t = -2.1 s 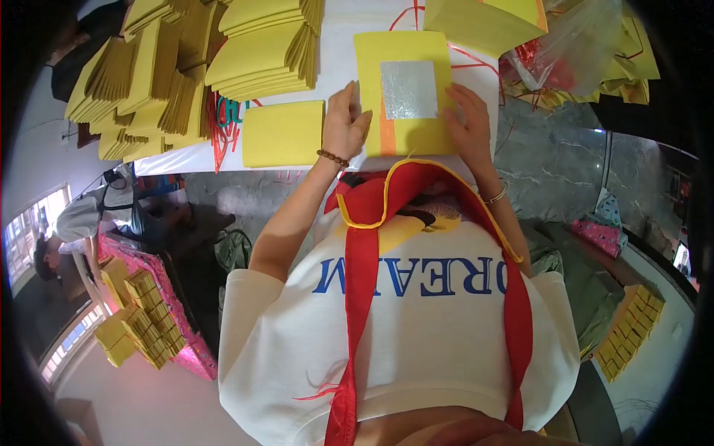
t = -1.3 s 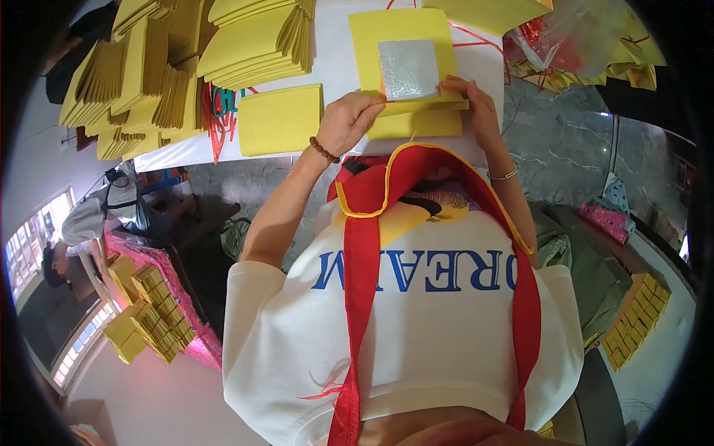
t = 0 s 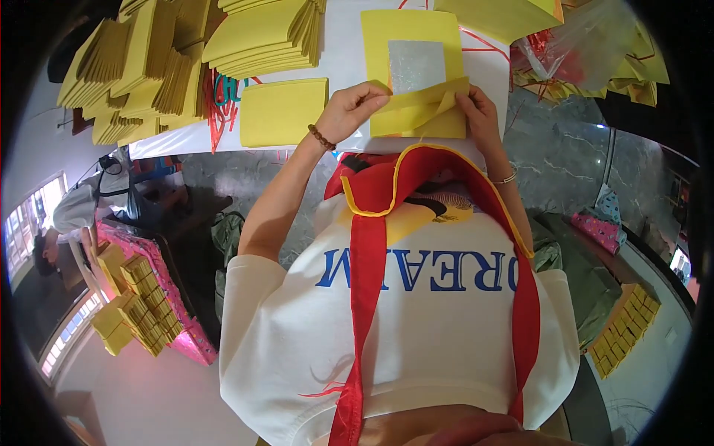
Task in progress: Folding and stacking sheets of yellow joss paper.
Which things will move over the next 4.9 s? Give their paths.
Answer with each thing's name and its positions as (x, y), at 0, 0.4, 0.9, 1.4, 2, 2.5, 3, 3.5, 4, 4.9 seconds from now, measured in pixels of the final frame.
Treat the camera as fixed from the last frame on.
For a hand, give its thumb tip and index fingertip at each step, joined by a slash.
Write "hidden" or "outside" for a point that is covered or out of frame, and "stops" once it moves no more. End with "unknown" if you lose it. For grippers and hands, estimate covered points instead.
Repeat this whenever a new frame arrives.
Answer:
yellow joss paper sheet with silver foil: (415, 74) (413, 69) (414, 66) (418, 102) (413, 84) (411, 87) (412, 85) (409, 88) (409, 89) (314, 108)
left hand: (387, 104)/(388, 97) (385, 118)/(391, 88) (388, 106)/(388, 81) (366, 124)/(389, 112) (376, 98)/(378, 96) (376, 97)/(367, 90) (381, 88)/(370, 62) (430, 114)/(429, 79) (380, 99)/(381, 69) (288, 131)/(302, 102)
right hand: (457, 95)/(451, 83) (456, 102)/(455, 80) (448, 107)/(445, 96) (461, 146)/(453, 133) (446, 100)/(454, 79) (443, 102)/(446, 82) (441, 99)/(445, 82) (438, 95)/(448, 70) (395, 107)/(397, 73) (525, 72)/(504, 51)

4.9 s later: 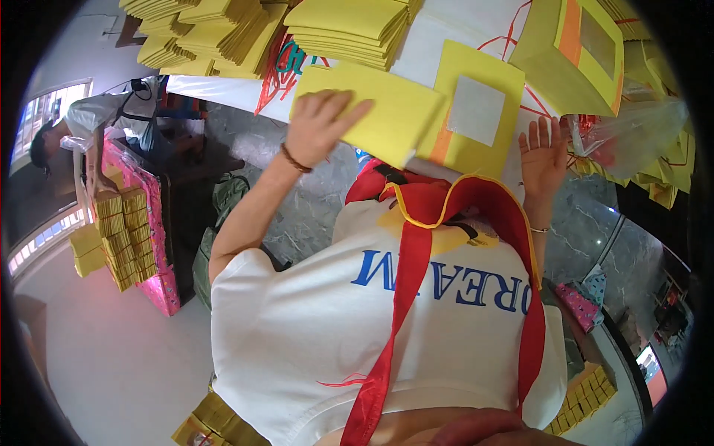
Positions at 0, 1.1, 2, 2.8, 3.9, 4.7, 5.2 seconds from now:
yellow joss paper sheet with silver foil: (374, 109) (343, 102) stops
yellow joss paper sheet with silver foil: (473, 110) (473, 110) (472, 104) (470, 105) (471, 126) (464, 123) (463, 123)
left hand: (343, 122)/(369, 101) (354, 141)/(362, 100) (430, 132)/(429, 130) (430, 127)/(427, 129) (435, 120)/(426, 120) (436, 111)/(426, 113) (475, 154)/(485, 123)
right hand: (567, 145)/(556, 121) (534, 141)/(532, 127) (516, 136)/(495, 134) (519, 136)/(499, 128) (489, 156)/(491, 146) (492, 145)/(501, 133) (493, 142)/(503, 130)

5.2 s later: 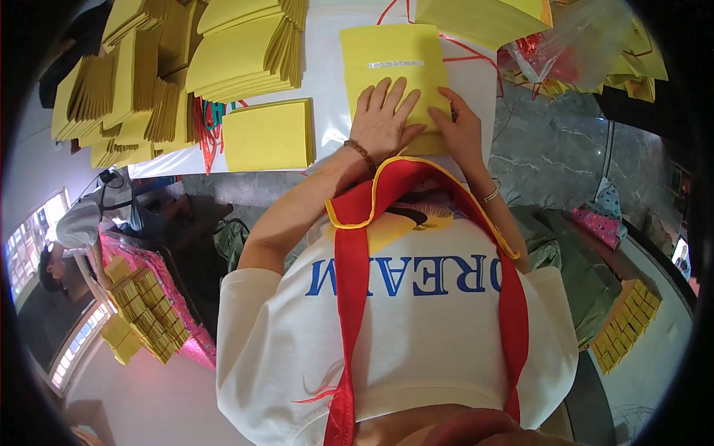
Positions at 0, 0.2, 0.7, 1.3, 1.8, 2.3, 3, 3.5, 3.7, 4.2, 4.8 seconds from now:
yellow joss paper sheet with silver foil: (397, 100) (397, 99) (396, 101) (271, 132) (276, 129) (268, 134) stops
left hand: (419, 127)/(417, 93) (419, 128)/(416, 94) (409, 133)/(418, 101) (267, 156)/(281, 131) (276, 167)/(289, 134) (302, 148)/(301, 121) (366, 131)/(365, 127) (366, 123)/(366, 123) (368, 119)/(369, 120) (353, 124)/(375, 97) (367, 97)/(356, 104)
right hand: (434, 108)/(440, 90) (433, 118)/(449, 93) (425, 139)/(427, 106) (471, 106)/(458, 94) (460, 105)/(454, 95) (447, 114)/(444, 100) (455, 106)/(439, 100) (458, 110)/(440, 100) (437, 125)/(436, 108) (446, 128)/(445, 112) (440, 109)/(448, 88)

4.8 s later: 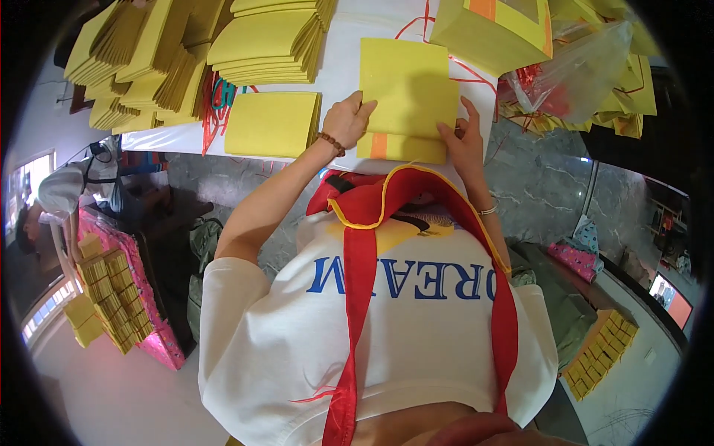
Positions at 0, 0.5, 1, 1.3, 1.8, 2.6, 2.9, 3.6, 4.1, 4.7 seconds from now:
yellow joss paper sheet with silver foil: (409, 105) (406, 102) (404, 103) (403, 107) (405, 108) (369, 111) (275, 122) (273, 121) (267, 121) (267, 121)
left hand: (374, 103)/(362, 110) (371, 100)/(361, 100) (420, 120)/(422, 90) (414, 128)/(419, 96) (399, 114)/(400, 81) (331, 124)/(352, 97) (251, 143)/(267, 120) (260, 162)/(269, 119) (369, 154)/(378, 133) (371, 137)/(371, 134)
right hand: (441, 124)/(450, 106) (434, 120)/(442, 108) (433, 123)/(441, 108) (433, 122)/(444, 106) (395, 128)/(408, 93) (488, 104)/(485, 89) (469, 101)/(463, 90) (447, 117)/(445, 107) (438, 126)/(431, 118) (452, 118)/(434, 115)

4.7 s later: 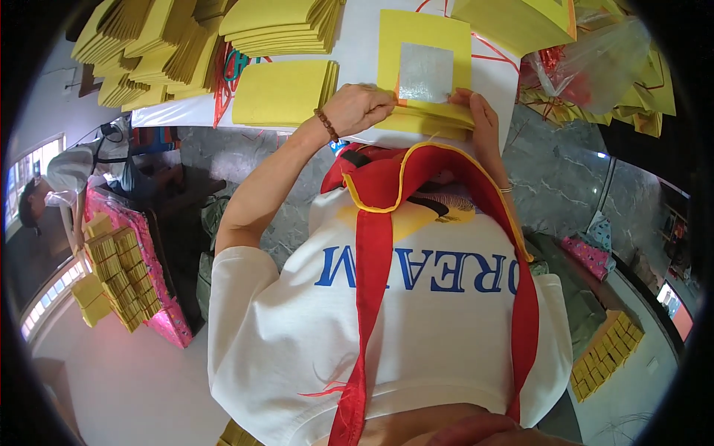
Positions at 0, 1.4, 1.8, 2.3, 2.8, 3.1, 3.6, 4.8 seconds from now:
yellow joss paper sheet with silver foil: (425, 69) (433, 79) (433, 78) (437, 75) (433, 71) (434, 64) (436, 64) (272, 95)
left hand: (390, 109)/(389, 107) (393, 81)/(382, 85) (394, 77)/(378, 79) (416, 95)/(408, 63) (437, 117)/(441, 77) (427, 109)/(437, 84) (414, 118)/(427, 88) (274, 126)/(274, 97)
right hand: (474, 95)/(455, 92) (458, 109)/(458, 95) (458, 105)/(461, 95) (457, 105)/(462, 96) (449, 95)/(464, 72) (419, 97)/(433, 68) (428, 97)/(440, 69) (325, 122)/(326, 84)

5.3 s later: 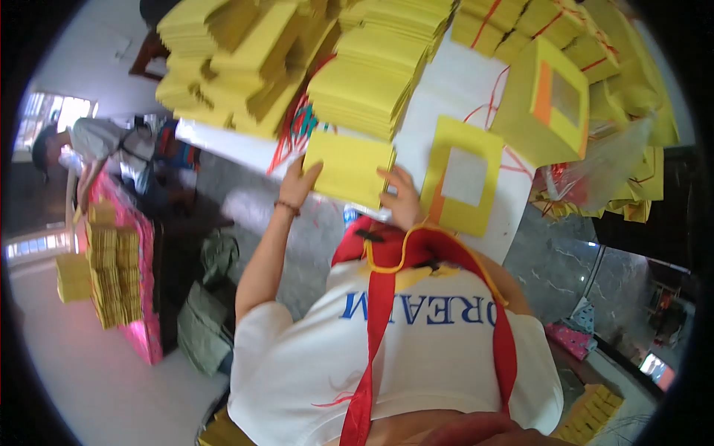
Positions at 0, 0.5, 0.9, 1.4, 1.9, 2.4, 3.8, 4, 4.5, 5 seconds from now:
stack of folded yellow joss paper: (348, 168) (339, 176) (347, 182) (350, 168) (345, 155) (334, 150) stops
left hand: (320, 165)/(315, 155) (312, 184)/(310, 161) (333, 200)/(329, 166) (316, 159)/(309, 145) (315, 147)/(306, 131) (299, 138)/(290, 124) (422, 217)/(431, 205) (428, 203)/(430, 198) (424, 197)/(422, 195) (428, 189)/(426, 193)
right hand: (381, 196)/(380, 171) (375, 194)/(396, 152) (371, 202)/(380, 163) (370, 176)/(373, 158) (372, 171)/(387, 147) (396, 171)/(401, 150) (483, 209)/(481, 197) (497, 208)/(484, 198) (496, 206)/(484, 196) (483, 210)/(483, 198)

